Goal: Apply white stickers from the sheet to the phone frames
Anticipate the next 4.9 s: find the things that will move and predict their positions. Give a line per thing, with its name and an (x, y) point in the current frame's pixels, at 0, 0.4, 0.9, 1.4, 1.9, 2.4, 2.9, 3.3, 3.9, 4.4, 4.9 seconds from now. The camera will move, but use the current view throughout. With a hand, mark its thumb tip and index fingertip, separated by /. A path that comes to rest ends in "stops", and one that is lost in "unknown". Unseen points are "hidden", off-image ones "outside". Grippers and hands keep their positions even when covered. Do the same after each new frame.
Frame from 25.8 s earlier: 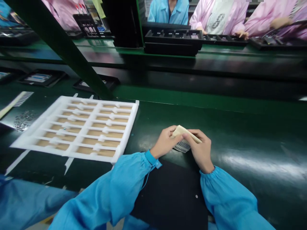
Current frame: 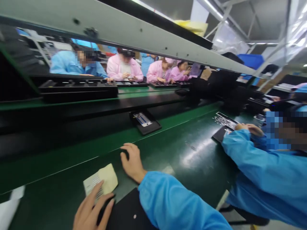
phone frame with blue strips: (143, 119) (136, 122) (137, 122) (94, 165) (67, 198) (74, 201) (68, 203) outside outside outside outside
right hand: (124, 153)/(122, 148) (138, 127)/(141, 122) (140, 125)/(147, 122) (112, 173)/(126, 162) (92, 208)/(109, 193) (95, 214)/(101, 194) (104, 199)/(107, 179) (115, 176)/(114, 177) (92, 184)/(90, 190) (86, 185)/(86, 190) (110, 206)/(114, 199)

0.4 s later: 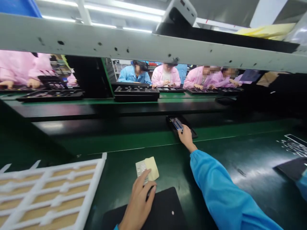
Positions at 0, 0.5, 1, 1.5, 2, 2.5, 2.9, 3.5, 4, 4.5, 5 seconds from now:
phone frame with blue strips: (177, 125) (177, 125) (152, 151) (138, 168) (141, 172) (136, 171) (153, 205) (146, 222) (146, 222) (150, 216) outside
small white sticker strip: hidden hidden hidden hidden hidden hidden hidden hidden hidden (163, 195) outside
left hand: (153, 188)/(157, 185) (152, 190)/(157, 189) (151, 183)/(148, 167) (146, 185)/(139, 164) (145, 180)/(146, 169) (134, 176)/(138, 168) (146, 195)/(144, 207) (150, 206)/(147, 213) (149, 205)/(147, 212) (150, 213)/(153, 209) outside
right hand: (178, 129)/(181, 126) (178, 128)/(185, 127) (161, 163)/(171, 158) (150, 183)/(158, 178) (150, 188)/(156, 175) (155, 181)/(158, 166) (161, 166)/(160, 167) (143, 166)/(142, 169) (140, 165)/(140, 168) (165, 187)/(167, 183) outside

